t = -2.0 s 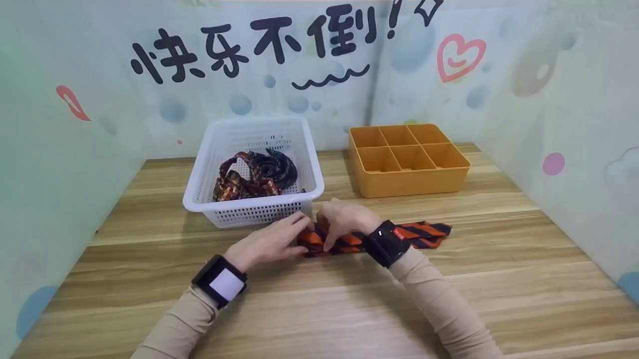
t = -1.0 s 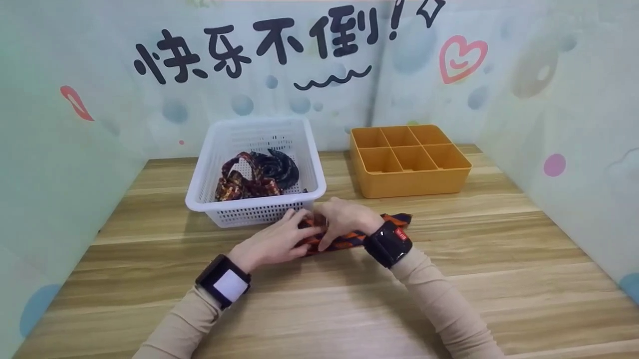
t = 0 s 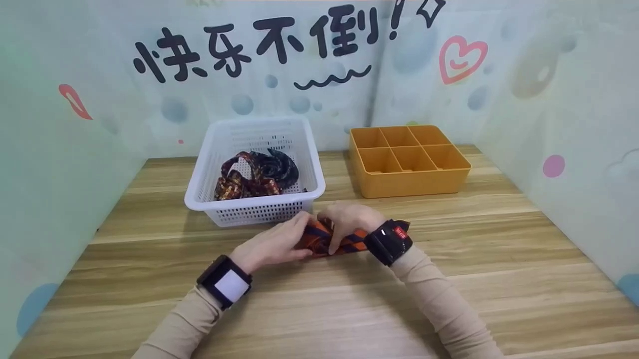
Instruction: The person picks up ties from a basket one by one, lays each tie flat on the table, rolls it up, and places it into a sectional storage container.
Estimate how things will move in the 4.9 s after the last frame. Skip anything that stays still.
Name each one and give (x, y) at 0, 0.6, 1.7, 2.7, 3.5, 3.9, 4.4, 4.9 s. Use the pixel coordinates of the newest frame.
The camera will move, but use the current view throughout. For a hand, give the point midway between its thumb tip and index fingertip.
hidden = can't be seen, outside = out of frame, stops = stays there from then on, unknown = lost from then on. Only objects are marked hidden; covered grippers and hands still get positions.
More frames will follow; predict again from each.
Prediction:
orange and navy striped tie: (326, 238) (324, 238) (328, 240) (324, 243) (333, 238) (339, 238) (337, 230) (333, 231)
left hand: (313, 233) (316, 231) (316, 232) (319, 230) (333, 224) (333, 231) (330, 221) (328, 224)
right hand: (323, 234) (323, 233) (328, 233) (323, 228) (337, 222) (343, 222) (332, 224) (331, 225)

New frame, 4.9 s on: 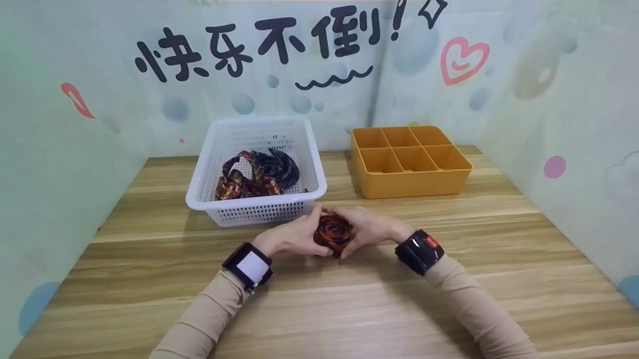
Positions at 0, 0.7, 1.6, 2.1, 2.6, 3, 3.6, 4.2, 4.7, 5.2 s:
orange and navy striped tie: (333, 231) (407, 154) (373, 157) (371, 161) (375, 163) (371, 161) (377, 163) stops
multicolored patterned tie: (243, 181) (243, 181) (243, 181) (243, 181) (243, 181) (243, 181) (243, 181) (246, 178) (258, 179) (284, 142)
left hand: (329, 225) (356, 189) (372, 174) (372, 175) (370, 174) (368, 174) (324, 154) (266, 189) (275, 175) (297, 105)
right hand: (331, 225) (399, 152) (373, 152) (371, 157) (372, 144) (371, 155) (364, 160) (358, 172) (356, 176) (350, 162)

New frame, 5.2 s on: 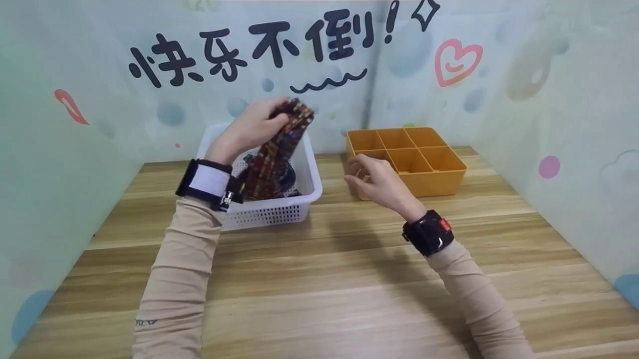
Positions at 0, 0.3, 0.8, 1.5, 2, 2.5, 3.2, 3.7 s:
multicolored patterned tie: (278, 148) (320, 158) (355, 143) (363, 161) (354, 177) (346, 204) (343, 242) (355, 241)
left hand: (291, 110) (341, 117) (337, 141) (266, 157) (230, 173) (237, 221) (245, 246) (240, 250)
right hand: (345, 166) (334, 154) (379, 140) (455, 153) (482, 164) (484, 181) (470, 210) (492, 212)

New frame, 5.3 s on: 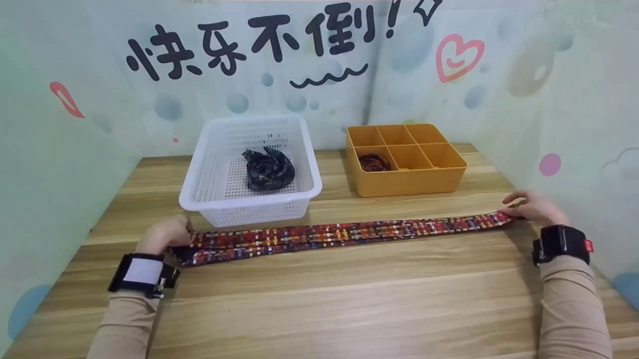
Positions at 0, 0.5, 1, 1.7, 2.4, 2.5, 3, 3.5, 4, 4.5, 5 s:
right hand: (500, 200) (500, 202) (496, 204) (494, 206) (497, 207) (497, 208) (498, 209) (499, 208) (501, 210) (500, 207) (481, 209)

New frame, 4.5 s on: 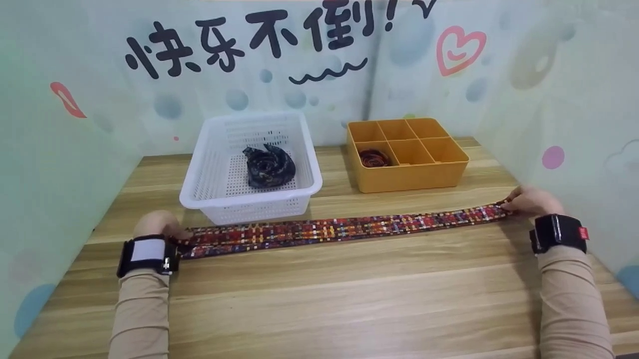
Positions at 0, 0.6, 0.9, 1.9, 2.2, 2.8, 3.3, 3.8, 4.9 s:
multicolored patterned tie: (339, 229) (335, 229) (337, 228) (334, 229) (333, 227) (332, 227) (330, 228) stops
right hand: (502, 201) (483, 204) (497, 200) (485, 203) (485, 199) (484, 194) (477, 202) (475, 202) (463, 200)

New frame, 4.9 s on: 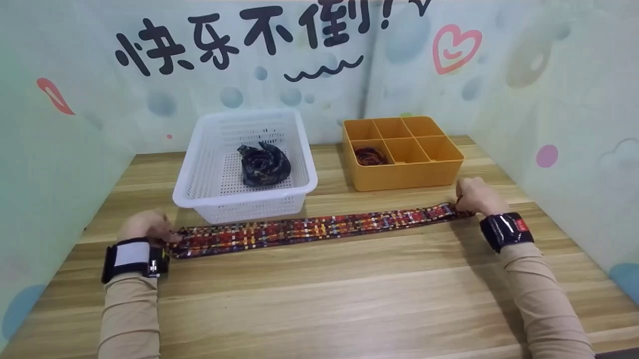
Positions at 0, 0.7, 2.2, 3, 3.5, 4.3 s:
multicolored patterned tie: (321, 227) (319, 227) (313, 228) (310, 229) stops
white plastic basket: (247, 166) (247, 166) (247, 166) (247, 166) (263, 167) (261, 166)
left hand: (174, 232) (173, 232) (172, 233) (170, 234) (191, 205) unknown
right hand: (458, 198) (451, 202) (446, 204) (434, 210) (430, 208) (427, 207)

